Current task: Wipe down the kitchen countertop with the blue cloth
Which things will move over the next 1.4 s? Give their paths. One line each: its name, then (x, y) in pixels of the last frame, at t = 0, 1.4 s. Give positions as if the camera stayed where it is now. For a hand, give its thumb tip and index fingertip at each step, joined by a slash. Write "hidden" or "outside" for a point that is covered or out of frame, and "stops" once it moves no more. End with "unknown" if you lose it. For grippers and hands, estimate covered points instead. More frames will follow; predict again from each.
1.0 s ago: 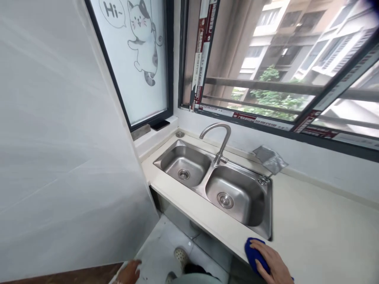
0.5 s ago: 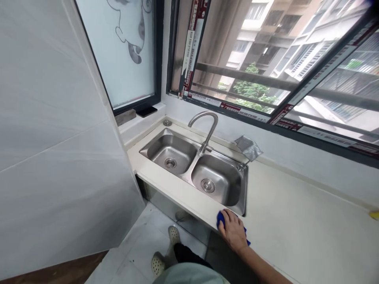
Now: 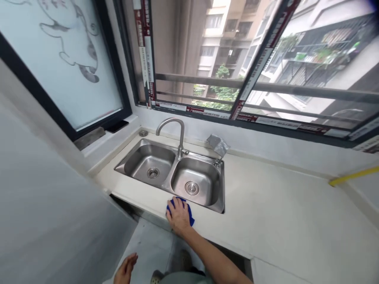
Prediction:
blue cloth: (180, 211) (255, 236)
left hand: (135, 252)/(139, 248) (163, 197)/(164, 195)
right hand: (170, 211)/(169, 201) (248, 238)/(244, 222)

